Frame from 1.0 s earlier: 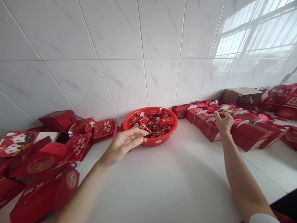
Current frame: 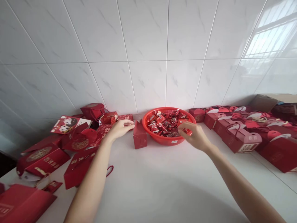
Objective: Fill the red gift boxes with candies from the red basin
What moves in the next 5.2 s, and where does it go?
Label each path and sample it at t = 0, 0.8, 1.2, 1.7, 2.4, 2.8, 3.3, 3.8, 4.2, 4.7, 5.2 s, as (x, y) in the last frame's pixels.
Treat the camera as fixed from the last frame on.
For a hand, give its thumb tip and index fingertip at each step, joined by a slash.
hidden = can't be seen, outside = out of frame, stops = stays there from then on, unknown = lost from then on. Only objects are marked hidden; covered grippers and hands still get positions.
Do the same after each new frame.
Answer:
red gift box with gold emblem and cord handles: (81, 167) (83, 168) (119, 172) (167, 165) (169, 170) (168, 167) (171, 162) stops
left hand: (137, 125)/(135, 125) (106, 146)/(95, 147) (131, 147)/(136, 146) (163, 143)/(168, 156) (169, 151)/(168, 159) (159, 165)/(157, 144) (161, 167)/(163, 141) (160, 132)/(161, 128) (170, 140)/(173, 129) (168, 130)/(169, 128) (172, 115)/(170, 116)
right hand: (181, 129)/(179, 132) (170, 141)/(167, 139) (169, 137)/(166, 133) (169, 160)/(164, 150) (175, 150)/(169, 152) (178, 168)/(174, 152) (182, 157)/(178, 146) (181, 127)/(180, 128) (181, 112)/(181, 112) (183, 113)/(183, 113) (176, 114)/(176, 115)

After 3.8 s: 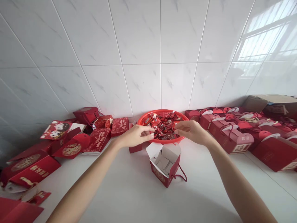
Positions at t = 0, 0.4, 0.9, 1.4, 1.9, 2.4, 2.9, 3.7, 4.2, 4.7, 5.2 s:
red and orange snack packet: (177, 125) (177, 125) (177, 125) (177, 125) (177, 125) (176, 117) (179, 115) (184, 114) (180, 116) stops
handful of wrapped candies: hidden hidden hidden hidden (158, 120) (159, 122) (164, 120) (159, 116) (161, 114) (165, 118) (162, 119)
left hand: (154, 136)/(156, 132) (166, 143)/(169, 132) (164, 133)/(165, 131) (167, 118)/(165, 119) (159, 118)/(161, 118) (158, 122)/(160, 124) (163, 124)/(169, 119) (161, 115)/(163, 115) (163, 111)/(165, 112) (168, 120)/(170, 118) (166, 122)/(168, 120)
right hand: (175, 131)/(174, 132) (175, 115)/(175, 115) (178, 116)/(178, 115) (171, 117)/(171, 118) (179, 118)/(179, 114) (176, 115)/(175, 117) (177, 115)/(180, 114) (183, 111)/(186, 114) (178, 112)/(179, 113) stops

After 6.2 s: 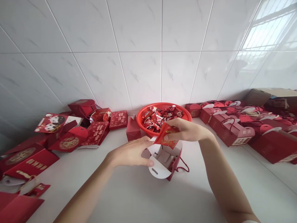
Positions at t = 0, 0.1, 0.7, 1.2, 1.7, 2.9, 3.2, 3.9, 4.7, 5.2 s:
red gift box with gold emblem and cord handles: (165, 161) (166, 161) (165, 161) (167, 161) (175, 167) (173, 162) (174, 162) (176, 168) (260, 148) (256, 148)
red and orange snack packet: (167, 134) (163, 139) (167, 158) (168, 160) hidden hidden hidden hidden hidden hidden
left hand: (154, 164)/(158, 147) (153, 164)/(159, 147) (154, 164)/(157, 148) (156, 165)/(158, 153) (174, 184)/(182, 172) (171, 157)/(169, 148) (171, 156)/(171, 149) (176, 175)/(179, 131) (175, 160)/(176, 161) (176, 167)/(176, 169)
right hand: (163, 139)/(167, 138) (161, 141)/(161, 139) (165, 157)/(166, 158) (184, 155)/(180, 146) (176, 151)/(176, 140) (182, 161)/(188, 157) (177, 140)/(182, 142) (174, 149)/(172, 152) (273, 126)/(275, 133) (260, 137)/(275, 139)

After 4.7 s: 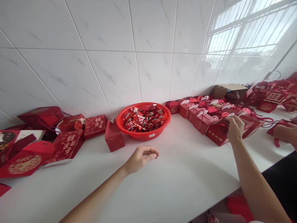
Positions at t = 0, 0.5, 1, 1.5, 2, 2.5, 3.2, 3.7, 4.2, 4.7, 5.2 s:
left hand: (157, 156)/(159, 157) (159, 162)/(160, 164) stops
right hand: (227, 113)/(229, 118) (221, 123)/(230, 123) (212, 127)/(221, 121) (215, 132)/(222, 126) (200, 130)/(201, 122) (187, 127)/(187, 120) (177, 119)/(178, 111) (175, 117)/(175, 113) (174, 110)/(175, 109) (174, 110)/(175, 110) (171, 112)/(172, 107)

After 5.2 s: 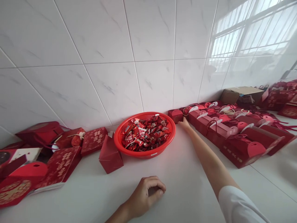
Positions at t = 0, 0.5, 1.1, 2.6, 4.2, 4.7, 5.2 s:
right hand: (177, 121)/(178, 115) (178, 133)/(177, 126) (166, 123)/(166, 121) (188, 130)/(188, 122) (168, 203)/(158, 185) unknown

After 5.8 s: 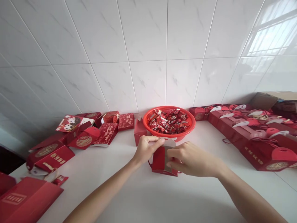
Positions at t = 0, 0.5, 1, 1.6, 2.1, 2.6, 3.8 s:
dark red gift box with rounded flaps: (165, 159) (165, 157) (162, 161) (171, 160) (172, 159) (174, 160) (175, 156)
left hand: (165, 139)/(166, 144) (155, 150)/(163, 140) (152, 155)/(159, 139) (160, 170)/(164, 142) (165, 169)/(167, 141) (167, 169)/(169, 146) (169, 165)/(165, 139)
right hand: (171, 162)/(178, 168) (184, 150)/(181, 149) (177, 145)/(172, 145) (176, 144)/(182, 148) (178, 144)/(190, 151) (184, 146)/(190, 146) (189, 165)/(189, 151)

